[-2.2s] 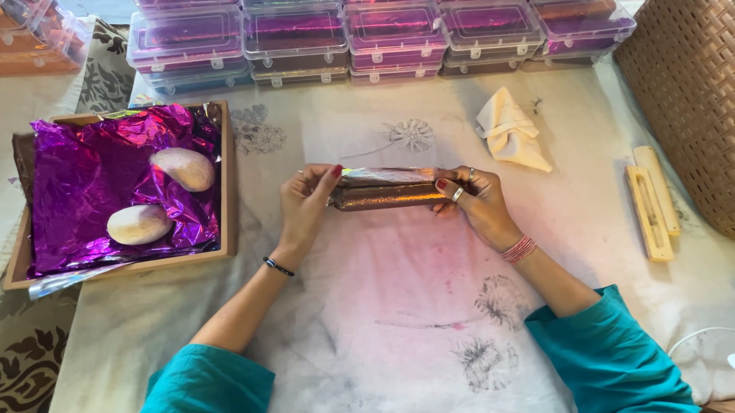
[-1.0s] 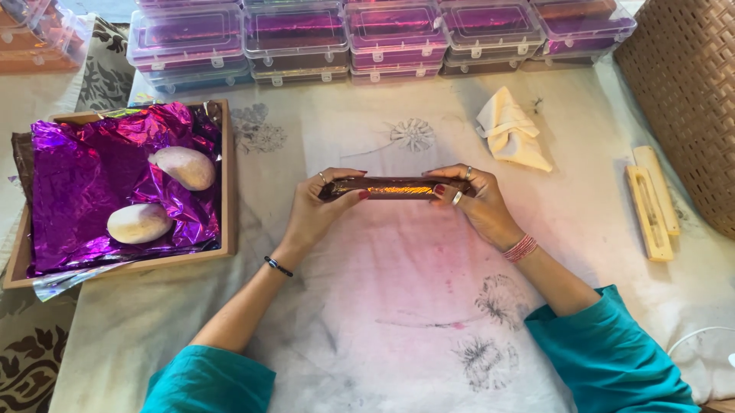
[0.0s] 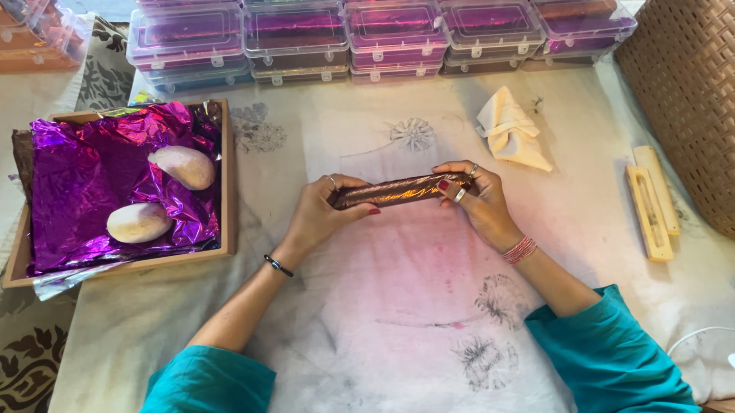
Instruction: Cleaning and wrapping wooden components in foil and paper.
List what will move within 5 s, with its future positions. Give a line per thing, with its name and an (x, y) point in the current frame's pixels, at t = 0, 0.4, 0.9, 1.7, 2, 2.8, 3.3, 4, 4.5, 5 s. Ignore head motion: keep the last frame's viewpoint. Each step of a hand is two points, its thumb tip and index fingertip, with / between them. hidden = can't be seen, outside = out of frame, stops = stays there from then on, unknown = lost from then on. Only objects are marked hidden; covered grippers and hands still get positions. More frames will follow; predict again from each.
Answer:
brown foil-wrapped roll: (401, 192) (409, 194) (408, 193) (301, 150) (271, 150) (264, 152) (261, 151) (260, 160) stops
pale slotted wooden piece: (658, 189) (658, 189) (658, 189) (658, 189) (658, 189) (658, 189) (658, 189) (610, 172) (587, 163) (479, 184)
yellowish slotted wooden piece: (649, 213) (649, 213) (649, 213) (649, 213) (649, 213) (649, 213) (649, 213) (615, 209) (596, 207) (398, 214)
left hand: (372, 208)/(365, 187) (379, 220)/(373, 192) (381, 219)/(371, 191) (305, 176)/(279, 178) (268, 174)/(254, 176) (273, 173)/(254, 183) (262, 175)/(253, 171) (400, 234)/(375, 180) (395, 238)/(375, 186) (379, 224)/(373, 181)
right hand: (442, 185)/(436, 173) (443, 183)/(440, 172) (445, 182)/(439, 171) (441, 184)/(446, 159) (439, 187)/(445, 161) (439, 190)/(443, 162) (439, 191)/(441, 164) (607, 160)/(657, 131) (574, 176)/(611, 161) (393, 225)/(382, 206)

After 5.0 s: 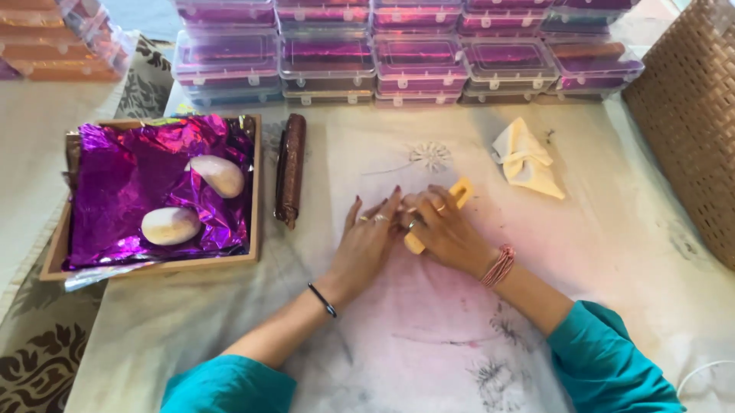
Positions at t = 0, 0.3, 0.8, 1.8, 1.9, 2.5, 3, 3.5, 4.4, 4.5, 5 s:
pale slotted wooden piece: (497, 200) (411, 211) (406, 183) (421, 180) (420, 180) (418, 181) (413, 180) (407, 185) (419, 181) (423, 182) (411, 185)
yellowish slotted wooden piece: (439, 216) (483, 226) (548, 195) stops
cream wiping cloth: (525, 158) (525, 158) (517, 150) (428, 195) (421, 188) (453, 162) (437, 167) (424, 174) (432, 164) (421, 180) (411, 171)
left hand: (398, 234)/(396, 192) (389, 222)/(385, 192) (392, 199)/(390, 174) (383, 208)/(390, 160) (389, 207)/(391, 161) (394, 204)/(391, 173) (394, 204)/(383, 183) (391, 205)/(380, 185) (384, 183)/(388, 185) (380, 179)/(384, 198) (381, 182)/(392, 182)
right hand: (413, 235)/(404, 216) (444, 258)/(444, 211) (507, 175)/(519, 141) (400, 225)/(391, 207) (412, 217)/(401, 198) (457, 174)/(461, 154) (417, 195)/(406, 168) (423, 202)/(405, 178) (439, 188)/(424, 157) (402, 211)/(386, 180) (409, 195)/(405, 160)

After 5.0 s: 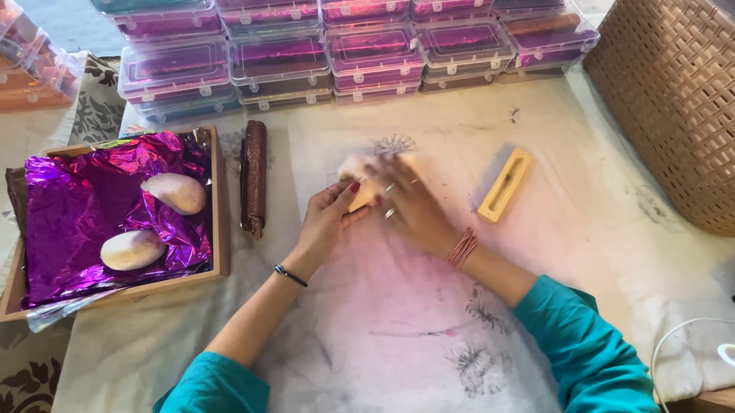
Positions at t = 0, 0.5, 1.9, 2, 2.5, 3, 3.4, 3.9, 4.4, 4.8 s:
pale slotted wooden piece: (377, 189) (387, 195) (398, 198) (396, 184) (393, 149) (393, 198) (396, 195) (388, 190) (387, 197) (399, 191)
cream wiping cloth: (379, 174) (405, 172) (416, 157) (390, 185) (394, 202) (418, 167) (427, 147) (396, 166) (392, 186) (440, 173)
left hand: (352, 187)/(364, 186) (359, 198)/(372, 186) (385, 210)/(387, 245) (378, 203)/(384, 242) (352, 188)/(376, 211) (356, 186)/(377, 201) (360, 192)/(381, 202) (354, 191)/(370, 199) (357, 195)/(372, 208) (364, 195)/(384, 207)
right hand: (380, 198)/(371, 163) (414, 167)/(414, 161) (427, 154)/(408, 148) (401, 183)/(387, 172) (400, 188)/(412, 150) (420, 181)/(416, 163) (448, 144)/(437, 162) (409, 179)/(402, 146) (392, 206)/(385, 175) (452, 139)/(443, 159)

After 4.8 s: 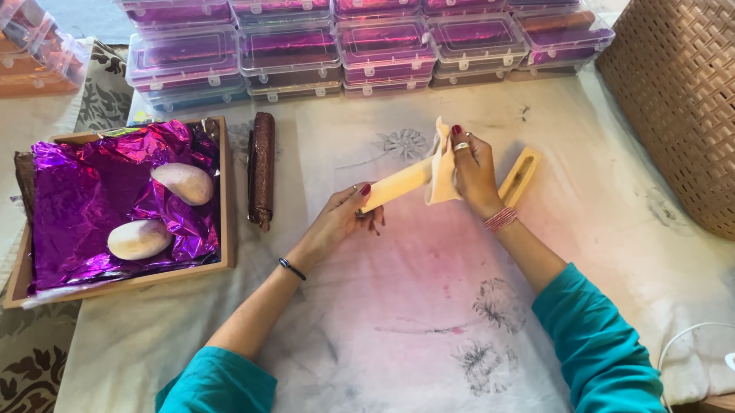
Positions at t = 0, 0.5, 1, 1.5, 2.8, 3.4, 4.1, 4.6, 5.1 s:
pale slotted wooden piece: (401, 184) (397, 174) (398, 172) (400, 176) (345, 198) (372, 229) (381, 199) (382, 205) (386, 202)
cream wiping cloth: (442, 166) (392, 187) (386, 180) (373, 179) (392, 211) (382, 184) (405, 155) (383, 162) (398, 148)
left hand: (366, 187)/(385, 199) (371, 205)/(359, 152) (372, 205)/(375, 176) (365, 211)/(371, 197) (333, 173)/(351, 169) (371, 197)/(382, 189) (366, 185)/(382, 222) (354, 180)/(394, 209) (379, 194)/(398, 205)
right hand: (456, 133)/(446, 153) (386, 214)/(363, 182) (387, 212)/(369, 197) (383, 216)/(363, 201) (399, 194)/(397, 180) (388, 210)/(378, 180) (405, 186)/(412, 161) (400, 195)/(381, 168) (422, 182)/(399, 162)

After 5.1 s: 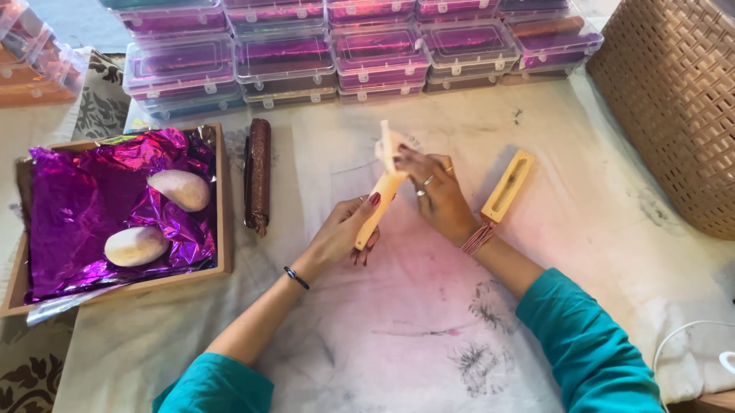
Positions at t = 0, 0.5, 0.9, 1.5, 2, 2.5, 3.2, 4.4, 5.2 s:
pale slotted wooden piece: (380, 204) (309, 164) (300, 164) (294, 176) stops
yellowish slotted wooden piece: (508, 186) (508, 186) (508, 186) (509, 184) (436, 174) (397, 173) (396, 178) stops
cream wiping cloth: (392, 150) (403, 154) (401, 152) (384, 146) (404, 141) (387, 184) (416, 157) (418, 138) (373, 183)
left hand: (373, 196)/(392, 207) (320, 188)/(304, 159) (297, 186)/(288, 162) (469, 208)/(468, 175) (413, 208)/(415, 192) (381, 209)/(371, 180) (383, 210)/(374, 181) (386, 204)/(375, 172) (346, 170)/(372, 211)
right hand: (416, 184)/(392, 164) (419, 173)/(407, 160) (412, 181)/(403, 158) (422, 181)/(400, 150) (427, 174)/(411, 142) (398, 211)/(378, 196) (415, 186)/(410, 167) (428, 167)/(419, 142) (374, 218)/(354, 195)

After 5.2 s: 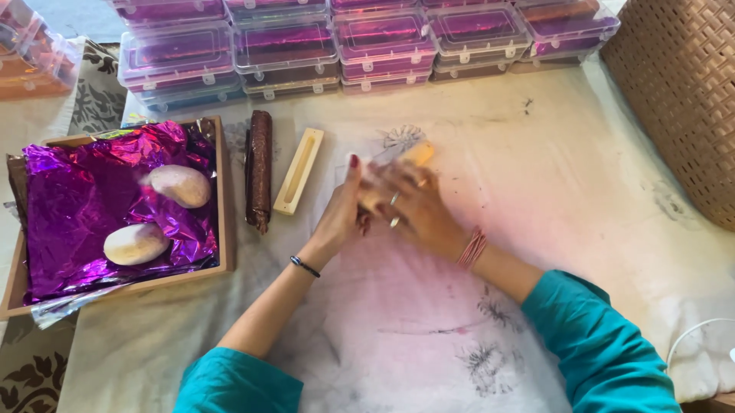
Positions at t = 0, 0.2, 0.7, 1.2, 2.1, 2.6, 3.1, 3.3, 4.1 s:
yellowish slotted wooden piece: (399, 174) (397, 186) (404, 183) (413, 172) (422, 153) (388, 192) (395, 186) (390, 190) (385, 169)
cream wiping cloth: (379, 180) (402, 164) (428, 151) (440, 149) (381, 177) (419, 194) (424, 140) (409, 154) (483, 147)
left hand: (351, 167)/(378, 208) (384, 190)/(389, 188) (379, 194)/(390, 185) (374, 195)/(388, 188) (396, 207)/(376, 211) (366, 184)/(327, 157) (383, 200)/(390, 186) (379, 198)/(387, 186) (369, 190)/(369, 175)
right hand: (380, 216)/(360, 193) (413, 178)/(399, 157) (439, 151)/(434, 138) (456, 132)/(434, 127) (410, 176)/(392, 169) (419, 177)/(426, 196) (432, 166)/(432, 161) (405, 196)/(394, 175) (408, 193)/(405, 158)

